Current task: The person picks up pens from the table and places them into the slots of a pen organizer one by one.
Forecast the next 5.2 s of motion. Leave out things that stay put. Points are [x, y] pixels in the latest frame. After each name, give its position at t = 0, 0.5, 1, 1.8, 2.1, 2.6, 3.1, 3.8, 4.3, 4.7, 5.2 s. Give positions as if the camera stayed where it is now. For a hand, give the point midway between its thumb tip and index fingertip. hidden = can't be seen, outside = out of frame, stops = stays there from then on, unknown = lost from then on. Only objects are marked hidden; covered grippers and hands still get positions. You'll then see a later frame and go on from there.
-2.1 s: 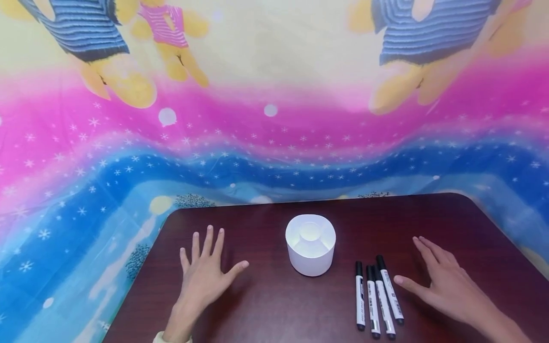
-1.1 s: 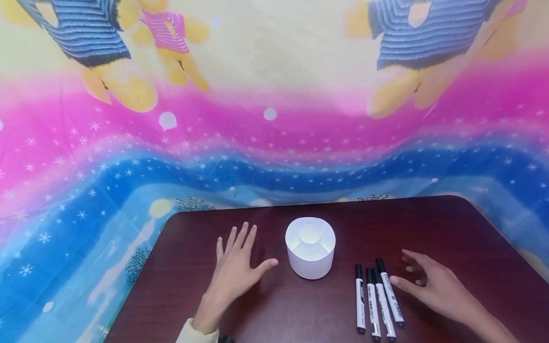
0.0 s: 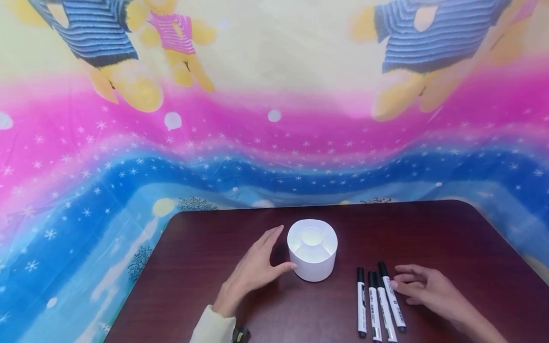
white marker with black cap: [392, 296] [392, 296] [392, 297] [395, 289] [390, 269] [374, 244] [354, 227] [338, 220] [335, 225] [335, 227] [332, 231]
right hand: [399, 276] [396, 280] [391, 281] [395, 277] [394, 262] [380, 240] [363, 227] [348, 221] [346, 225] [345, 226] [343, 229]

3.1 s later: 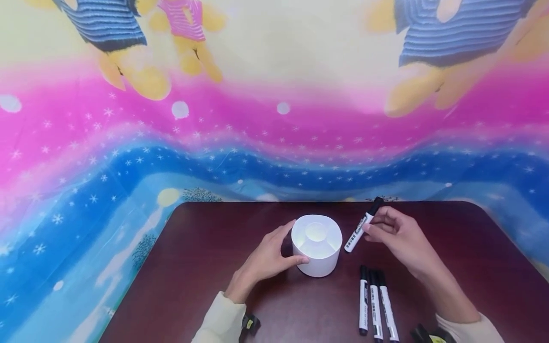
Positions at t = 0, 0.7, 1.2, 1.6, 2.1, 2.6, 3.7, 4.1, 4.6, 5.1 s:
white marker with black cap: [363, 225] [349, 216] [345, 221] [345, 222] [342, 226] [342, 227] [305, 214] stops
right hand: [370, 225] [354, 219] [352, 223] [351, 224] [348, 227] [346, 228] [351, 225] [352, 224] [358, 227] [383, 250]

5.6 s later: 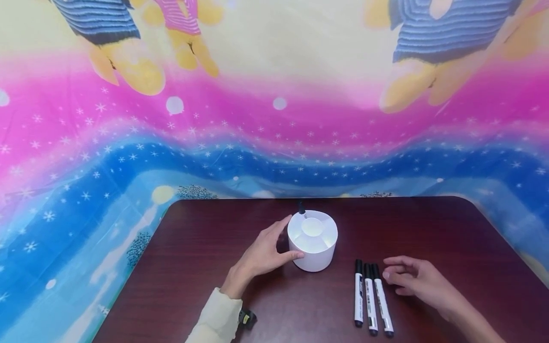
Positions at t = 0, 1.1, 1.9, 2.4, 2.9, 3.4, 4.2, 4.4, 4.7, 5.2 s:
white marker with black cap: [383, 300] [385, 300] [378, 249] [369, 223] [357, 213] [347, 211] [344, 215] [343, 216] [340, 219] [339, 222]
right hand: [388, 268] [382, 284] [383, 240] [376, 219] [365, 211] [354, 209] [349, 214] [347, 213] [345, 214] [343, 215]

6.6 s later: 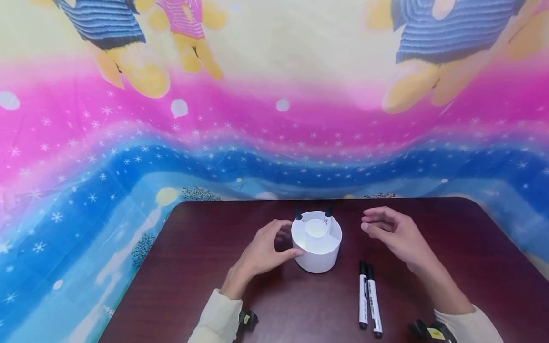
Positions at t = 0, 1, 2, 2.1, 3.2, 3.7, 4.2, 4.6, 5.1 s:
white marker with black cap: [374, 301] [374, 301] [374, 301] [374, 301] [378, 301] [381, 298] [379, 295] [377, 294] [380, 282]
right hand: [367, 220] [383, 250] [376, 278] [376, 279] [377, 285] [380, 283] [380, 279] [379, 278] [384, 266]

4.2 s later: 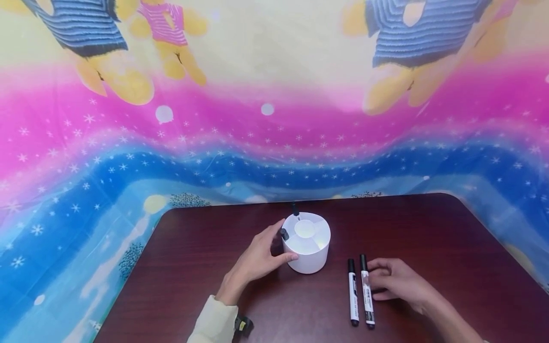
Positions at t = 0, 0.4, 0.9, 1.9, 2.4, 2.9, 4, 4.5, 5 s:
white marker with black cap: [367, 291] [365, 290] [367, 278] [349, 224] [348, 215] [341, 214] [333, 214] [331, 217] [330, 220]
right hand: [369, 275] [368, 275] [372, 263] [356, 216] [354, 210] [349, 208] [339, 208] [338, 211] [336, 213]

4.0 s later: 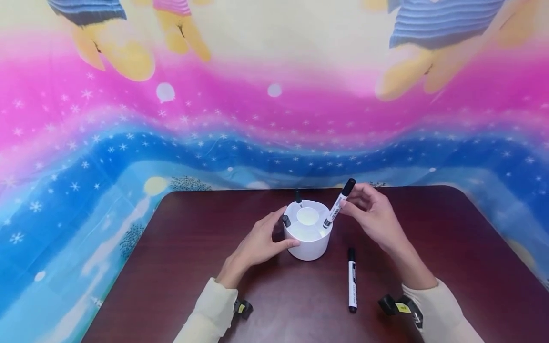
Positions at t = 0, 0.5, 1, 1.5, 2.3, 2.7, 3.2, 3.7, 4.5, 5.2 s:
white marker with black cap: [339, 203] [337, 206] [335, 209] [296, 200] stops
right hand: [344, 198] [343, 201] [340, 203] [341, 201] [363, 206] [370, 217] [366, 233] [363, 251] [362, 260] [354, 267]

